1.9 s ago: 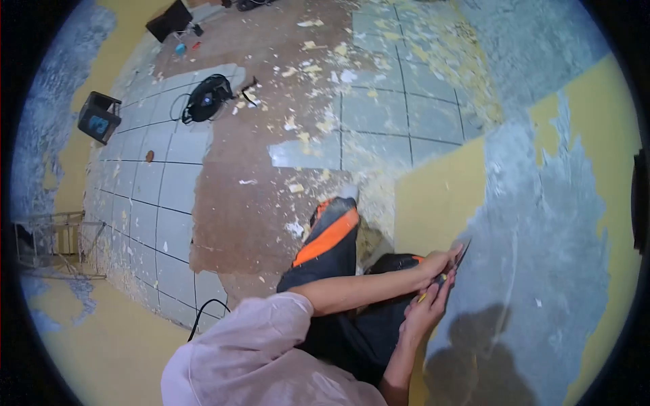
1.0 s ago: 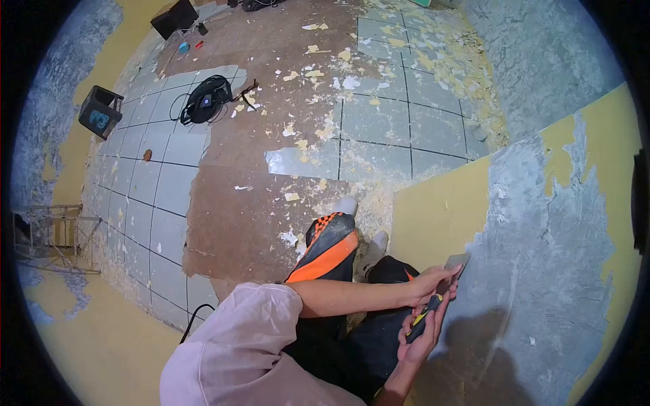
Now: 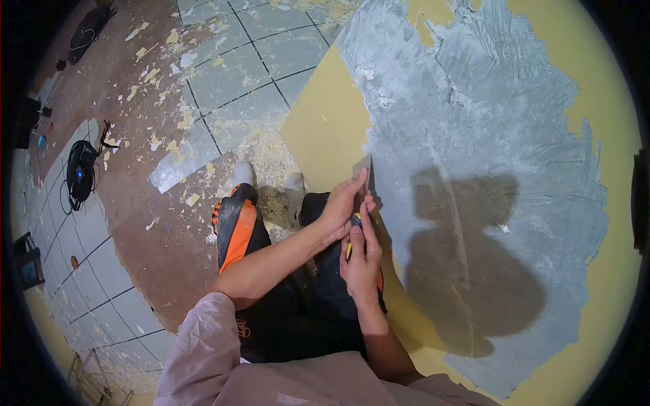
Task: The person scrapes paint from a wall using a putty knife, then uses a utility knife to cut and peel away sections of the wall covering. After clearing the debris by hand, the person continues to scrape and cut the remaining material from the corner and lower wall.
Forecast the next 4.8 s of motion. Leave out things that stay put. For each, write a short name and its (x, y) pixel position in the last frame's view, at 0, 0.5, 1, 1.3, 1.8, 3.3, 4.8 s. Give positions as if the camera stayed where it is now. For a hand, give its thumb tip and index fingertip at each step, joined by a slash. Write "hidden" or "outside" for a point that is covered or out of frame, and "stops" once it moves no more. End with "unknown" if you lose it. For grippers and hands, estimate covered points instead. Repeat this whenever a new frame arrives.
putty knife with black and yellow handle: (357, 211) (357, 209) (346, 175) (360, 195) (361, 192) (359, 212) (349, 209)
left hand: (362, 166)/(367, 186) (369, 162)/(368, 187) (342, 139)/(357, 162) (365, 151)/(373, 171) (359, 146)/(372, 168) (355, 173)/(368, 201) (355, 167)/(356, 196)
right hand: (354, 229)/(359, 206) (352, 229)/(358, 205) (345, 193)/(349, 170) (354, 218)/(364, 188) (361, 213)/(365, 188) (356, 230)/(360, 210) (341, 230)/(349, 208)

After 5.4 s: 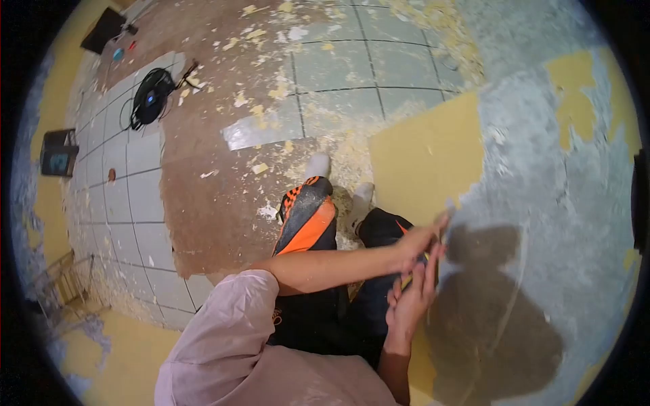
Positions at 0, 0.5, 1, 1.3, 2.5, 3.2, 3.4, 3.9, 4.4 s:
putty knife with black and yellow handle: (425, 254) (425, 227) (425, 240) (424, 238) (430, 252) (430, 245) (430, 258) (438, 251) (438, 243)
left hand: (446, 212)/(449, 227) (438, 192)/(438, 217) (445, 201)/(441, 219) (445, 200)/(442, 219) (443, 209)/(435, 241) (437, 206)/(437, 229) (441, 220)/(439, 238) (461, 213)/(451, 238) (451, 205)/(446, 228)
right hand: (423, 264)/(434, 245) (423, 241)/(431, 225) (416, 255)/(430, 236) (415, 253)/(431, 233) (422, 261)/(437, 242) (421, 257)/(438, 239) (421, 272)/(435, 255) (423, 269)/(439, 248) (432, 259)/(442, 239)

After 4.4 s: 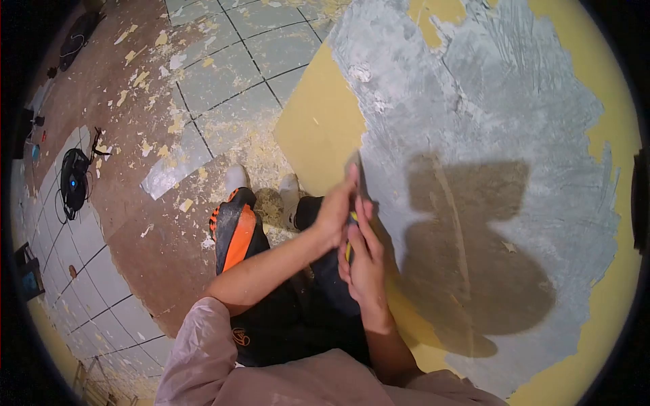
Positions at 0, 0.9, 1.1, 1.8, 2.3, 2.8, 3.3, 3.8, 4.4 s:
putty knife with black and yellow handle: (353, 209) (341, 203) (350, 206) (363, 233) (353, 221) (354, 223) (350, 221) (344, 212) (349, 214)
left hand: (350, 166)/(358, 190) (346, 159)/(354, 186) (352, 157)/(362, 181) (361, 186)/(369, 211) (359, 172)/(367, 196) (358, 172)/(363, 197) (355, 168)/(358, 198) (349, 163)/(351, 188) (354, 162)/(358, 190)
right hand: (352, 229)/(356, 203) (336, 227)/(345, 200) (344, 229)/(350, 202) (359, 252)/(362, 231) (346, 244)/(350, 221) (344, 241)/(352, 218) (341, 241)/(350, 217) (339, 231)/(348, 208) (342, 232)/(347, 211)

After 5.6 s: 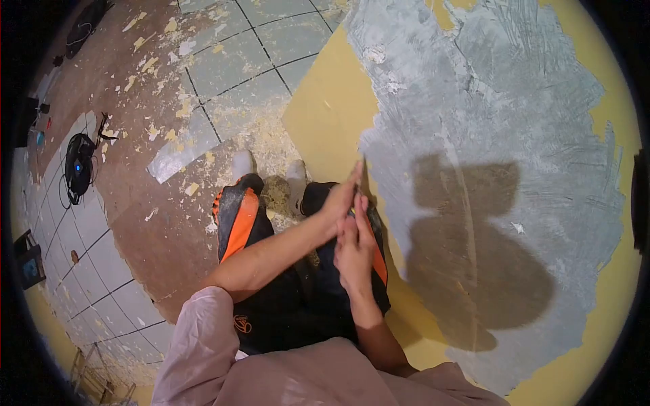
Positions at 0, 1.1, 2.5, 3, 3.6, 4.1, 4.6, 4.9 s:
putty knife with black and yellow handle: (353, 206) (361, 212) (350, 188) (349, 184) (356, 191) (366, 217) (437, 352) (447, 370)
left hand: (360, 166)/(363, 188) (365, 169)/(374, 190) (356, 141)/(364, 164) (355, 134)/(361, 159) (363, 141)/(366, 169) (356, 154)/(367, 173) (482, 357)/(505, 329) (531, 299)/(555, 275)
right hand: (349, 223)/(355, 201) (355, 229)/(357, 213) (345, 203)/(357, 178) (344, 203)/(352, 180) (350, 212)/(357, 192) (374, 241)/(378, 215) (431, 365)/(437, 348) (445, 380)/(448, 366)

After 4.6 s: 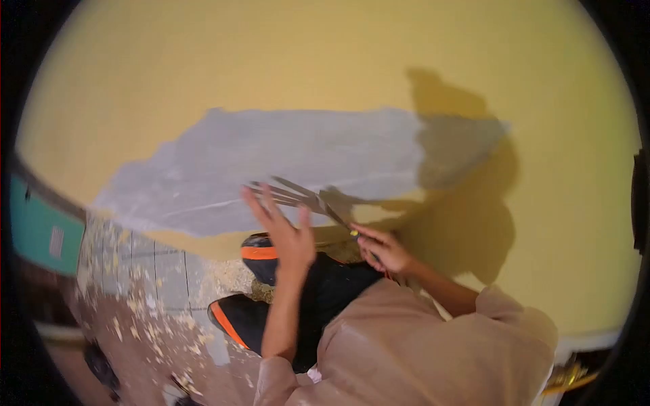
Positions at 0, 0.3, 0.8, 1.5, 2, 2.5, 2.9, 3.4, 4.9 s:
putty knife with black and yellow handle: (349, 228) (425, 205) (252, 280) (130, 276) (66, 292) (46, 233) (63, 191) (90, 194) (196, 170)
left hand: (300, 205)/(260, 184) (225, 166)/(183, 168) (228, 293)/(221, 284) (135, 305)/(142, 301) (74, 334)/(82, 332) (34, 245)/(40, 244) (45, 203)/(51, 204) (71, 205)/(79, 208) (203, 159)/(204, 159)
right hand: (361, 240)/(351, 226) (435, 212)/(424, 201) (263, 288)/(252, 272) (134, 285)/(138, 282) (65, 297)/(71, 296) (44, 239)/(50, 235) (58, 197)/(67, 195) (83, 203)/(90, 203) (191, 173)/(196, 174)

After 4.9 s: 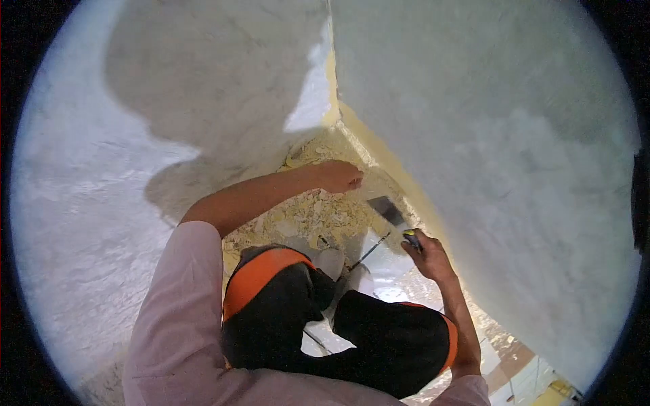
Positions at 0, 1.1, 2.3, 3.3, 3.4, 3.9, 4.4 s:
putty knife with black and yellow handle: (401, 226) (411, 277) (405, 380) (403, 372) (403, 373) (449, 289) (368, 196)
left hand: (359, 186)/(352, 182) (354, 192)/(360, 172) (408, 286)/(414, 259) (347, 328)/(358, 296) (374, 325)/(387, 296) (464, 265)/(468, 266) (371, 161)/(371, 173)
right hand: (405, 244)/(409, 235) (414, 289)/(421, 279) (407, 371)/(405, 364) (398, 371)/(393, 373) (399, 373)/(395, 378) (438, 310)/(452, 298) (366, 210)/(370, 194)

